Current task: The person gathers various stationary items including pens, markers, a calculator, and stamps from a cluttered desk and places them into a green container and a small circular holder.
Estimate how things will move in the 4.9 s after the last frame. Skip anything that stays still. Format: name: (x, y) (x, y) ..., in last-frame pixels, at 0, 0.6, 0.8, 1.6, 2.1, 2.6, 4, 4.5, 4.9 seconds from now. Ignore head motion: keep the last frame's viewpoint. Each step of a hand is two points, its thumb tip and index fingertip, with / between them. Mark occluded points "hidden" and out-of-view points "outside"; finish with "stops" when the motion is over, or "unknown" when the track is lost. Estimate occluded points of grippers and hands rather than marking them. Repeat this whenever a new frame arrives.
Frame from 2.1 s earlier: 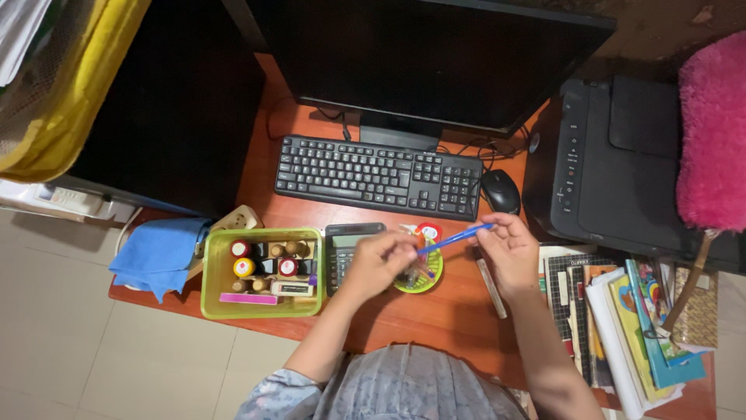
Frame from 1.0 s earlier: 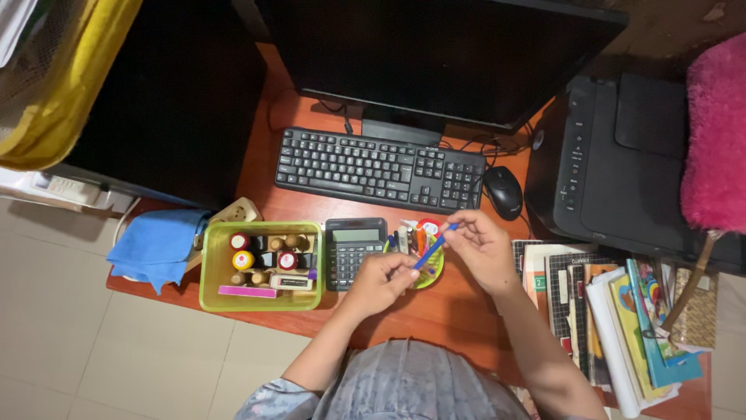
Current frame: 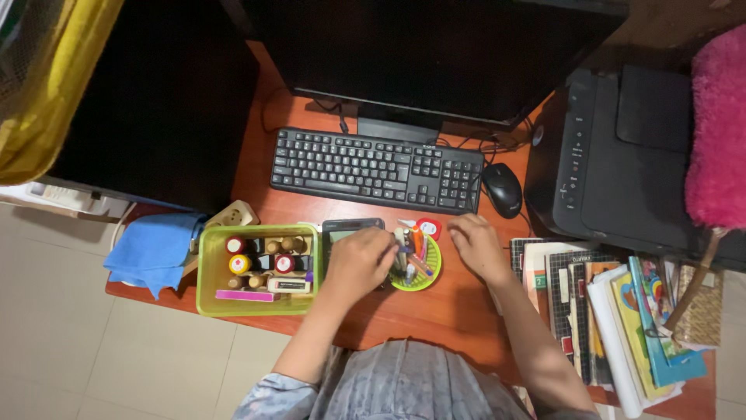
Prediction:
red correction fluid bottle: (427, 228) (427, 228) (427, 228) (462, 235) (427, 247) (411, 262) hidden (389, 279) (389, 279)
white marker: (497, 300) (497, 300) (497, 300) (497, 300) (497, 300) (497, 300) (469, 266) (447, 261) (409, 266)
left hand: (394, 249)/(387, 247) (411, 246)/(402, 226) (404, 244)/(394, 229) (424, 235)/(422, 211) (411, 234)/(408, 222) (401, 262)/(399, 250) (431, 275)/(427, 258) (394, 289)/(383, 247) (397, 285)/(386, 247)
right hand: (453, 231)/(449, 225) (482, 240)/(482, 235) (446, 240)/(444, 225) (480, 232)/(463, 223) (456, 248)/(443, 237) (500, 253)/(496, 245) (472, 261)/(465, 246) (449, 254)/(454, 229) (423, 261)/(417, 241)

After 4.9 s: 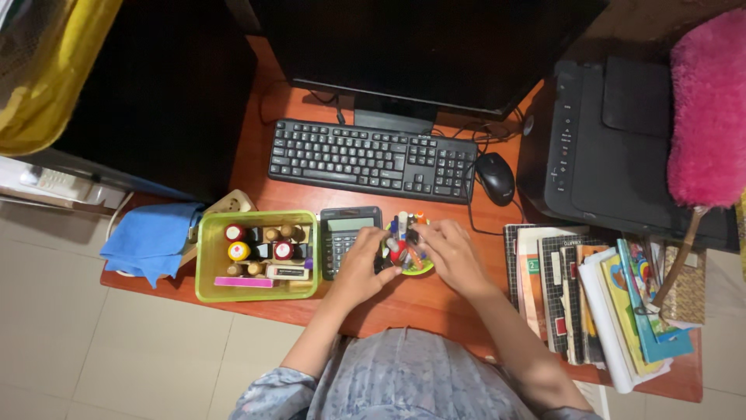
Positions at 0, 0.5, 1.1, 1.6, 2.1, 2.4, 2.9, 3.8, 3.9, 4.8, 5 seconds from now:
white marker: (415, 239) (430, 242) (430, 242) (430, 242) (430, 242) hidden hidden hidden hidden hidden hidden
round green pen holder: (410, 250) (408, 252) (426, 227) (430, 225) (483, 259) (512, 292) (554, 376) outside outside outside outside
green rectangular container of stamps: (258, 255) (258, 255) (258, 255) (265, 249) (265, 263) (334, 272) (426, 296) (539, 397) (548, 409) outside (558, 417)
left hand: (399, 271)/(388, 234) (383, 265)/(372, 234) (309, 243)/(294, 221) (214, 256)/(200, 246) (206, 288)/(203, 286) (269, 291)/(265, 294) (363, 304)/(359, 300) (485, 395)/(478, 384) (495, 408)/(489, 397) outside/(517, 411) outside/(514, 413)
right hand: (425, 246)/(418, 227) (437, 251)/(437, 237) (458, 232)/(460, 218) (454, 230)/(455, 221) (509, 264)/(507, 255) (534, 300)/(534, 288) (567, 383)/(566, 368) outside outside outside outside

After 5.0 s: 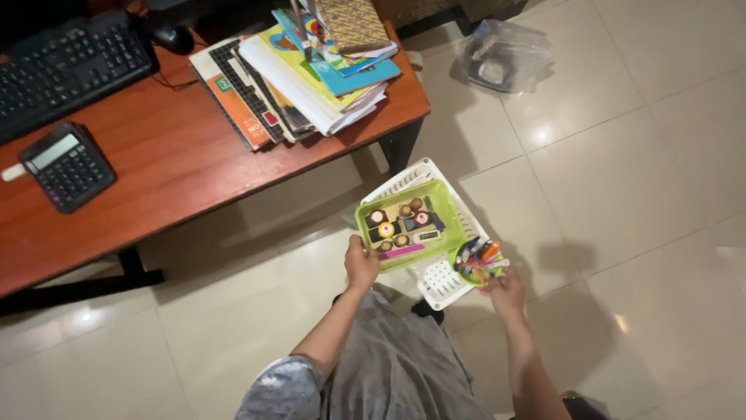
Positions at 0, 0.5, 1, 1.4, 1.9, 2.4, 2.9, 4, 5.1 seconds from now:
round green pen holder: (478, 262) (466, 251) (451, 232) (454, 237) (454, 237) (454, 237) (454, 237) (454, 237) (439, 216)
green rectangular container of stamps: (409, 225) (410, 227) (396, 212) (394, 219) (386, 219) (378, 213) (401, 199) (413, 176) (413, 176)
pink cartoon booklets: (413, 191) (413, 191) (413, 191) (413, 191) (423, 204) (423, 204) (479, 159) (493, 175) (441, 173)
left hand: (371, 249)/(363, 243) (373, 261)/(367, 256) (364, 252)/(358, 251) (363, 262)/(357, 260) (357, 270)/(352, 268) (352, 267)/(347, 264) (372, 246)/(365, 241) (422, 243)/(417, 244) (421, 223)/(415, 215)
right hand: (487, 278)/(494, 263) (471, 257)/(472, 244) (460, 244)/(461, 231) (443, 209)/(440, 195) (430, 211)/(416, 190) (430, 203)/(424, 198) (498, 181)/(501, 174) (510, 194)/(508, 188) (459, 189)/(454, 180)

